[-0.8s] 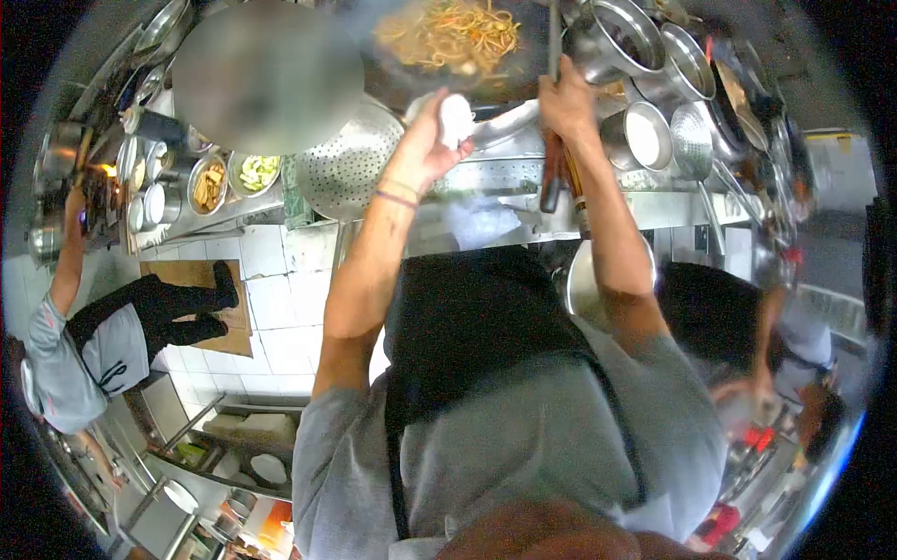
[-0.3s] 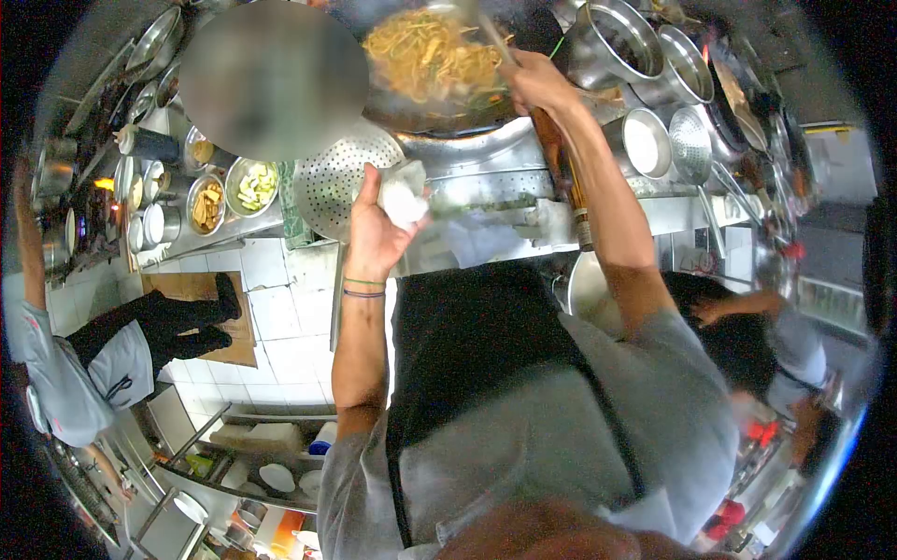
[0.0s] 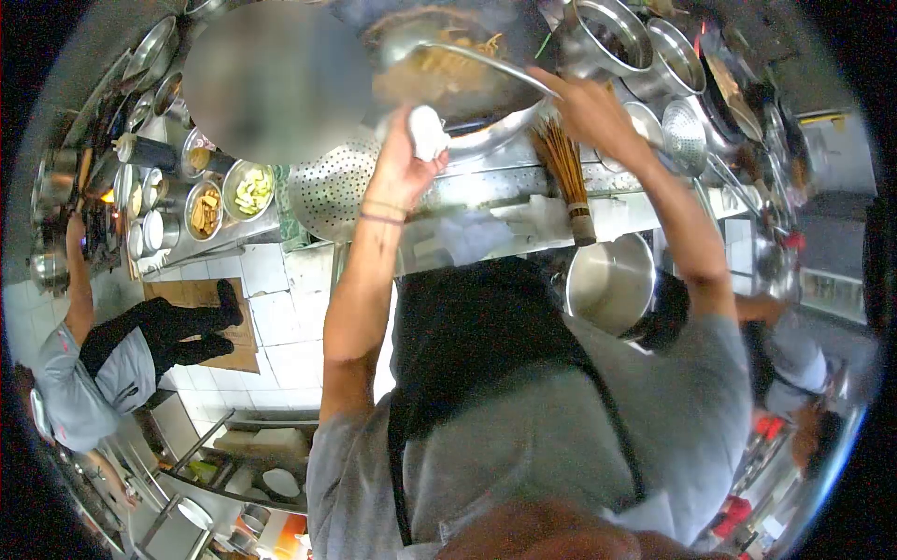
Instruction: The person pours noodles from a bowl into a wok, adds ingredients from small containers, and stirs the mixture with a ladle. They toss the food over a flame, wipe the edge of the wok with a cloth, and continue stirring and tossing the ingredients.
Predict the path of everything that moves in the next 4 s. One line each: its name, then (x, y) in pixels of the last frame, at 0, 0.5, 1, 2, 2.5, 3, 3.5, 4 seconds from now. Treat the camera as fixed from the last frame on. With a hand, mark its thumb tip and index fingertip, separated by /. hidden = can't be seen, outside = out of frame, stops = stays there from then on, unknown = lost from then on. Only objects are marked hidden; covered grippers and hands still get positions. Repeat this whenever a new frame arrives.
black wok: (451, 56) (444, 50) (443, 78) (414, 70) (421, 79) (436, 80) (458, 100) (448, 95)
metal ladle with wooden handle: (516, 73) (567, 112) (548, 129) (519, 135) (528, 132) (540, 102) (586, 106) (563, 171)
white cloth: (425, 133) (433, 130) (441, 148) (441, 166) (426, 193) (438, 192) (445, 185) (399, 229)
stir-fried noodles: (446, 63) (422, 57) (430, 86) (400, 64) (406, 29) (426, 34) (429, 83) (454, 105)
left hand: (406, 108)/(428, 116) (431, 99)/(435, 108) (438, 130)/(449, 136) (429, 130)/(441, 137) (419, 164)/(426, 177) (431, 155)/(438, 164) (435, 159)/(442, 164) (396, 202)/(406, 209)
right hand: (550, 106)/(529, 73) (619, 185)/(612, 148) (598, 172)/(582, 138) (551, 167)/(546, 149) (558, 177)/(555, 148) (566, 137)/(566, 116) (559, 74)/(566, 90) (559, 152)/(547, 152)

